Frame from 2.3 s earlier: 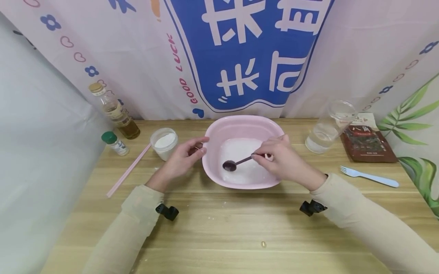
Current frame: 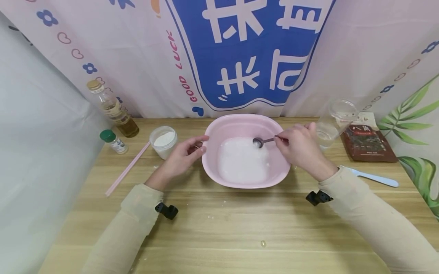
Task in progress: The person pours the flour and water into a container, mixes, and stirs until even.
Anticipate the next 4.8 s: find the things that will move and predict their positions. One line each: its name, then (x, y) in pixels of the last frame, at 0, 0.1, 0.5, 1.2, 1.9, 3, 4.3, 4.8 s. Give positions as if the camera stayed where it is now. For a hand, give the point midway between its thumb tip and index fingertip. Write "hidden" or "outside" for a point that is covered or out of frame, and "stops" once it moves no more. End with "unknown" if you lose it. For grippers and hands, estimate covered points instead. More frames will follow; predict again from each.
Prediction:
dark brown long-handled spoon: (269, 140) (263, 142) (257, 144) (273, 158) (255, 151) (245, 150) (271, 157) (266, 163)
right hand: (269, 140) (265, 142) (258, 145) (276, 153) (260, 148) (249, 147) (277, 147) (270, 152)

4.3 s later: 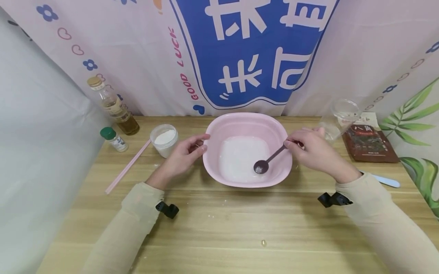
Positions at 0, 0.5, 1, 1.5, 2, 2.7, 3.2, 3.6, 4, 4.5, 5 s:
dark brown long-handled spoon: (273, 157) (268, 163) (258, 154) (235, 157) (242, 150) (267, 144) (260, 146) (246, 150) (260, 142) (253, 154) (257, 167)
right hand: (279, 146) (271, 151) (262, 146) (239, 150) (246, 145) (272, 137) (264, 141) (251, 150) (263, 143) (260, 155) (266, 165)

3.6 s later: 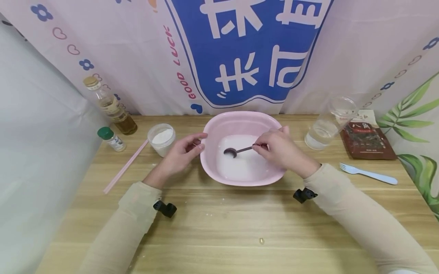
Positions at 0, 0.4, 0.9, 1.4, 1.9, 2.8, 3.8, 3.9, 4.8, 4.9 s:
dark brown long-handled spoon: (244, 149) (258, 141) (251, 153) (254, 166) (265, 142) (253, 167) (242, 159) (243, 163) (267, 141) (270, 144)
right hand: (248, 149) (261, 141) (257, 154) (263, 163) (267, 144) (261, 165) (247, 161) (247, 162) (265, 139) (270, 140)

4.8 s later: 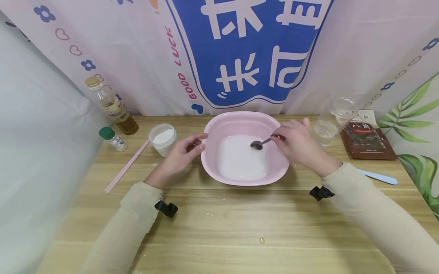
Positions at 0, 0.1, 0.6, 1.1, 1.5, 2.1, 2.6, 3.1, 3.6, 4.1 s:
dark brown long-handled spoon: (267, 141) (270, 144) (255, 163) (254, 140) (271, 150) (247, 143) (265, 150) (245, 152) (273, 150) (240, 157)
right hand: (265, 139) (270, 139) (258, 155) (253, 141) (272, 145) (247, 146) (268, 148) (249, 151) (275, 148) (246, 155)

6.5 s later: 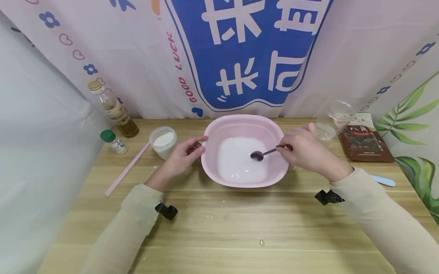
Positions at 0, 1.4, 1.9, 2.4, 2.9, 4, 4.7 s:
dark brown long-handled spoon: (269, 151) (259, 162) (250, 166) (246, 150) (257, 141) (236, 163) (257, 150)
right hand: (272, 151) (265, 158) (257, 162) (251, 151) (259, 142) (241, 161) (262, 150)

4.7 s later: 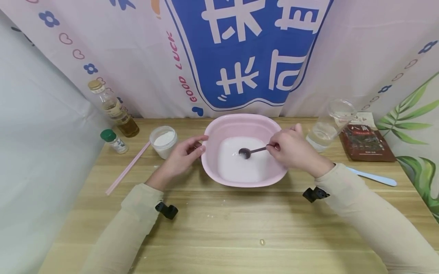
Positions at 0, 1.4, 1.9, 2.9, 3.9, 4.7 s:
dark brown long-handled spoon: (257, 150) (241, 142) (248, 139) (247, 159) (267, 157) (261, 141)
right hand: (262, 150) (246, 145) (253, 142) (255, 160) (269, 149) (262, 139)

